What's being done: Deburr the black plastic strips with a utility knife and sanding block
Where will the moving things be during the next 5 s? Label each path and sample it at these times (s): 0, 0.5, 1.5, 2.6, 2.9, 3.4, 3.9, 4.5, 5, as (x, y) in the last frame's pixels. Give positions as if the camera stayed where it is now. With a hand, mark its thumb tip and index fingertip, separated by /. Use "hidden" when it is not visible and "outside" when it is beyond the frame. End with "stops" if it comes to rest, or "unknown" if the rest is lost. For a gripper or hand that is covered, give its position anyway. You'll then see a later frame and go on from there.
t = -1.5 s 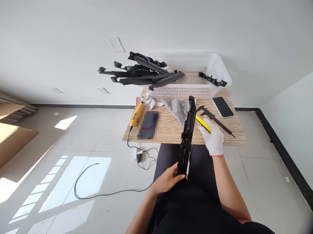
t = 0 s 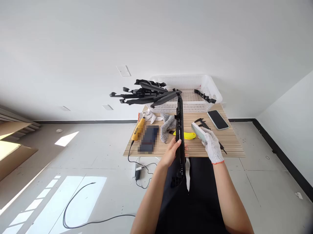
long black plastic strip: (180, 138) (181, 148) (184, 152) stops
white and grey sanding block: (199, 132) (203, 128) (201, 127) (188, 137) (191, 135) (188, 135) (189, 135) (193, 132) (192, 134)
left hand: (181, 139)/(182, 139) (180, 140)/(184, 144) (187, 143)/(186, 150) (186, 145)/(185, 147) (186, 145)/(185, 146) stops
right hand: (206, 131)/(203, 129) (208, 131)/(207, 131) (202, 132)/(203, 125) (195, 133)/(197, 130) (196, 132)/(198, 129) (195, 133)/(196, 130) (198, 132)/(198, 128) stops

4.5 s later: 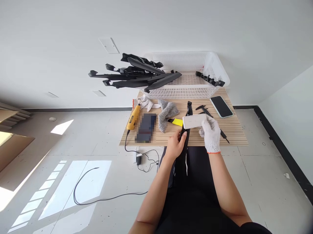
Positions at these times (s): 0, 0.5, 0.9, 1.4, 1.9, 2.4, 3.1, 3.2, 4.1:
white and grey sanding block: (195, 121) (194, 123) (189, 125) (188, 125) (190, 125) (191, 125) (192, 124) (186, 126) (194, 119)
right hand: (201, 121)/(201, 117) (201, 122)/(202, 118) (199, 119)/(199, 124) (197, 120)/(199, 121) (199, 121)/(201, 118) (200, 120)/(201, 119) (197, 123)/(200, 120) (195, 124)/(198, 120) (198, 121)/(199, 118)

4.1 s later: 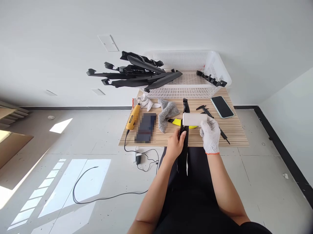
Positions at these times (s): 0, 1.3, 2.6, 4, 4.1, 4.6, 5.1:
white and grey sanding block: (195, 120) (198, 116) (195, 118) (198, 122) (192, 127) (192, 126) (196, 124)
left hand: (184, 132)/(184, 132) (187, 136)/(182, 140) (188, 138)/(184, 141) stops
right hand: (199, 122)/(200, 119) (204, 118)/(203, 118) (206, 118)/(206, 118) (200, 122)/(201, 121) (198, 122)/(200, 122) (198, 123)/(199, 123) unknown

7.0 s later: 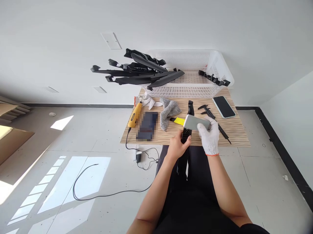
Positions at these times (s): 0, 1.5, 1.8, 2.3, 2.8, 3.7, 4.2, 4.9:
white and grey sanding block: (197, 124) (198, 122) (192, 127) (201, 120) (195, 117) (199, 114) (197, 115) (201, 112)
right hand: (199, 123)/(204, 117) (201, 120)/(205, 117) (197, 122)/(201, 117) (207, 116)/(208, 115) (205, 117)/(203, 113) (204, 116)/(205, 113) (203, 116)/(203, 115) (206, 115)/(205, 114)

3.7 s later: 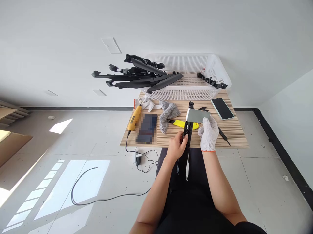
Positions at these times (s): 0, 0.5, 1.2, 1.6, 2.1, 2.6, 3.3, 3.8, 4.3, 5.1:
white and grey sanding block: (198, 116) (196, 117) (200, 115) (198, 117) (191, 126) (192, 127) (199, 122) stops
right hand: (203, 118)/(204, 115) (202, 119)/(202, 117) (205, 117)/(204, 116) (204, 117)/(204, 117) (201, 123)/(202, 120) (201, 125)/(202, 121) (203, 123)/(205, 119) stops

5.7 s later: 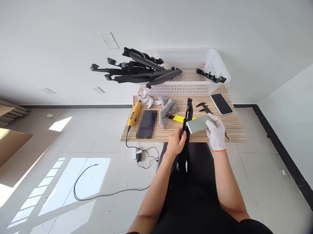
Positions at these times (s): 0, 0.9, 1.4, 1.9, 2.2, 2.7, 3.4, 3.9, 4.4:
white and grey sanding block: (199, 124) (194, 127) (194, 124) (192, 122) (196, 117) (194, 121) (196, 117) (191, 120) (188, 123)
right hand: (206, 120)/(208, 114) (201, 124)/(202, 128) (199, 120)/(202, 113) (198, 121)/(202, 110) (199, 118)/(202, 111) (201, 117)/(201, 111) (199, 117)/(200, 112) (198, 117)/(198, 114) (196, 118)/(195, 116)

